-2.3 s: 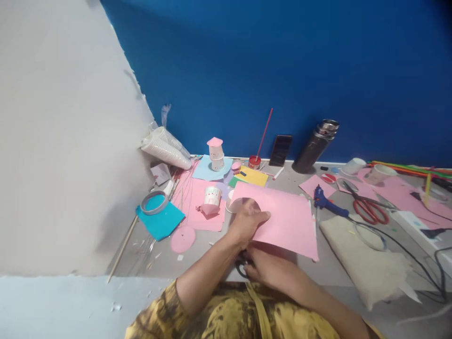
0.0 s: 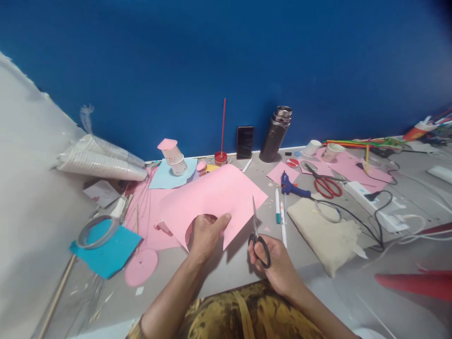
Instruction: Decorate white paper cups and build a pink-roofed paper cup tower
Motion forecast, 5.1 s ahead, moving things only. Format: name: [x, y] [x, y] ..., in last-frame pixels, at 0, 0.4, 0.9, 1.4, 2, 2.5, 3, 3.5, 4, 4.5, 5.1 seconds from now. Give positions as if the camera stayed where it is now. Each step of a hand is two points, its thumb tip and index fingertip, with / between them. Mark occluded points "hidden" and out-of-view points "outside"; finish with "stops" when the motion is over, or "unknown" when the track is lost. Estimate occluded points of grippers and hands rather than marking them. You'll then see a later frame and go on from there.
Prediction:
large pink paper sheet: [215, 198] [216, 198] [219, 201] [221, 204] [221, 207] [221, 210] [220, 212] [219, 215] [219, 217] [221, 215] [225, 216]
black-handled scissors: [256, 236] [256, 238] [258, 239] [258, 241] [257, 246] [256, 248] [254, 253] [253, 258] [252, 261] [251, 266] [247, 267]
left hand: [231, 214]/[221, 228] [230, 214]/[214, 231] [231, 220]/[209, 234] [232, 222]/[205, 234] [224, 226]/[198, 235] [221, 230]/[195, 236] [218, 233]/[195, 233] [215, 237]/[191, 237] [216, 243]/[192, 241] [214, 245]/[190, 241] [215, 251]/[193, 246]
right hand: [251, 241]/[251, 258] [250, 245]/[252, 258] [257, 243]/[250, 256] [252, 247]/[251, 259] [253, 252]/[252, 264] [252, 257]/[253, 269] [251, 261]/[257, 275] [248, 274]/[261, 283] [249, 273]/[260, 286] [249, 281]/[261, 291] [248, 282]/[259, 292]

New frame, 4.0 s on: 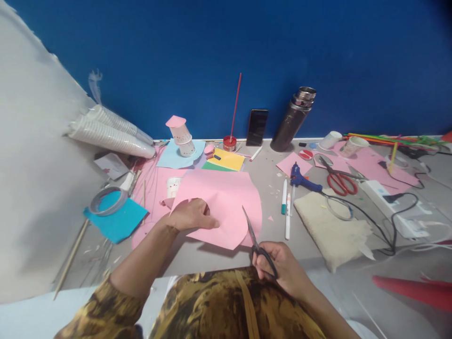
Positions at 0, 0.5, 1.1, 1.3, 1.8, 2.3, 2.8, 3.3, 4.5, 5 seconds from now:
large pink paper sheet: [223, 200] [225, 198] [229, 200] [229, 200] [234, 201] [237, 202] [249, 202] stops
black-handled scissors: [256, 246] [256, 249] [253, 249] [252, 250] [253, 253] [253, 252] [249, 238] [251, 241] [244, 244] [242, 246]
pink paper circle: hidden hidden hidden hidden hidden hidden hidden [225, 212] [215, 215] [212, 216]
left hand: [218, 225]/[195, 220] [215, 226]/[193, 220] [217, 232]/[195, 224] [217, 233]/[195, 225] [217, 229]/[203, 217] [214, 221]/[210, 213] [225, 213]/[226, 204] [229, 210]/[231, 206] [218, 214]/[220, 209] [214, 215]/[217, 210]
right hand: [249, 256]/[258, 269] [248, 264]/[259, 274] [247, 264]/[257, 275] [248, 263]/[258, 275] [249, 268]/[259, 277] [247, 266]/[258, 277] [236, 250]/[245, 256] [242, 252]/[249, 262] [240, 254]/[244, 266] [236, 256]/[244, 268]

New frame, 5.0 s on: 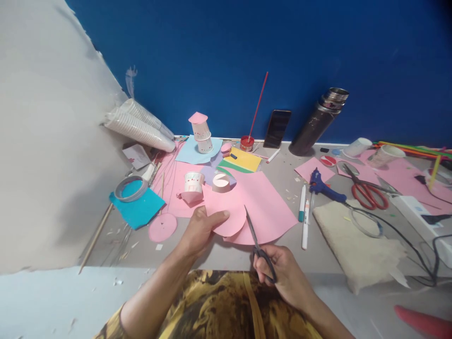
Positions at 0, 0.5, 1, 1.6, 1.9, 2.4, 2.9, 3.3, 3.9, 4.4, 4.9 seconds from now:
left hand: [231, 212]/[233, 208] [233, 214]/[234, 211] [232, 216]/[231, 215] [235, 217]/[233, 218] [235, 217]/[233, 219] [236, 217]/[234, 219] [235, 218]/[233, 216] [236, 217]/[233, 218] [236, 219]/[231, 218] [236, 219]/[236, 218] [236, 223]/[233, 221]
right hand: [252, 257]/[257, 271] [262, 255]/[261, 271] [261, 257]/[261, 274] [262, 253]/[264, 271] stops

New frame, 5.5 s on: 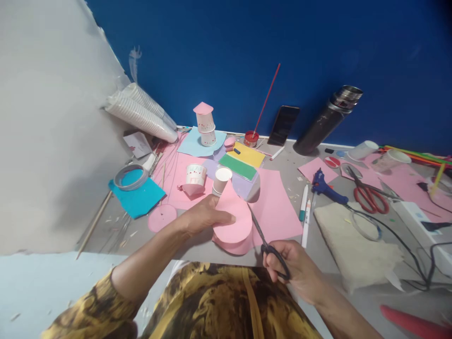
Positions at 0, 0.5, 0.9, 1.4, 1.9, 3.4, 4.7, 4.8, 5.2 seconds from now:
pink paper circle: [234, 218] [234, 222] [233, 219] [231, 221] stops
left hand: [236, 221]/[236, 211] [236, 226]/[236, 217] [234, 220]/[233, 220] [233, 223]/[232, 223] [232, 224]/[232, 224] [232, 225]/[232, 226] [234, 224]/[233, 226] [234, 222]/[232, 224] [234, 218]/[233, 221]

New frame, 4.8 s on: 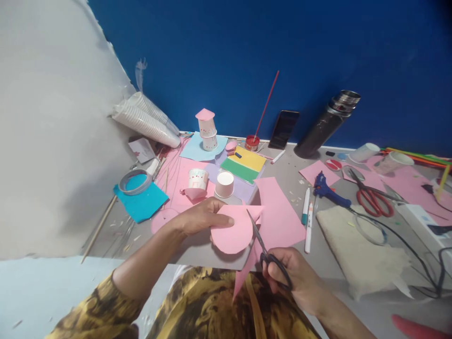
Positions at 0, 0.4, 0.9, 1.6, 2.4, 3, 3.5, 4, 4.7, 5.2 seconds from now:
large pink paper sheet: [278, 216] [279, 216] [279, 217] [278, 220] [270, 219] stops
black-handled scissors: [264, 251] [265, 251] [265, 252] [266, 255] [267, 258] [267, 258] [266, 259] [266, 258] [266, 259] [266, 263]
pink paper circle: [232, 229] [232, 228] [233, 229] [232, 233] [231, 239] [229, 235] [230, 237] [229, 236] [230, 238] [227, 241]
left hand: [236, 226]/[234, 228] [236, 221]/[236, 224] [236, 222]/[234, 226] [236, 228]/[235, 232] [236, 235]/[232, 237] [237, 231]/[237, 232] [237, 232]/[236, 235] [236, 230]/[234, 233] [238, 232]/[234, 234] [237, 236]/[229, 237]
right hand: [267, 264]/[268, 280] [268, 262]/[267, 280] [268, 264]/[268, 280] [268, 269]/[270, 284] [269, 274]/[269, 290] [270, 273]/[270, 287] [269, 273]/[268, 287] [269, 273]/[268, 287] [267, 274]/[268, 289] [266, 279]/[268, 292]

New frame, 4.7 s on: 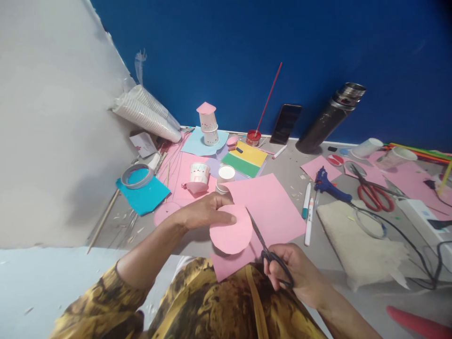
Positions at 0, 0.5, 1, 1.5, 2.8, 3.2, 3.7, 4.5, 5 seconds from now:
large pink paper sheet: [270, 212] [270, 212] [270, 212] [270, 212] [254, 215] [252, 220] [258, 199] [269, 200] [269, 200]
black-handled scissors: [266, 250] [266, 254] [266, 255] [265, 256] [269, 209] [269, 209] [277, 191] [258, 222] [254, 221]
pink paper circle: [231, 230] [228, 233] [227, 237] [226, 239] [232, 236] [195, 278] [218, 218] [243, 181] [246, 182]
left hand: [239, 224]/[235, 226] [238, 228]/[230, 229] [238, 233]/[235, 234] [234, 239]/[226, 236] [227, 226]/[228, 239] [195, 260]/[199, 267] [219, 219]/[218, 222] [245, 184]/[240, 177] [246, 186]/[243, 177]
right hand: [267, 264]/[268, 279] [266, 269]/[267, 282] [270, 273]/[270, 283] [269, 274]/[269, 285] [264, 215]/[271, 224] [264, 213]/[272, 224] [271, 197]/[276, 201] [250, 230]/[254, 239] [245, 228]/[253, 240]

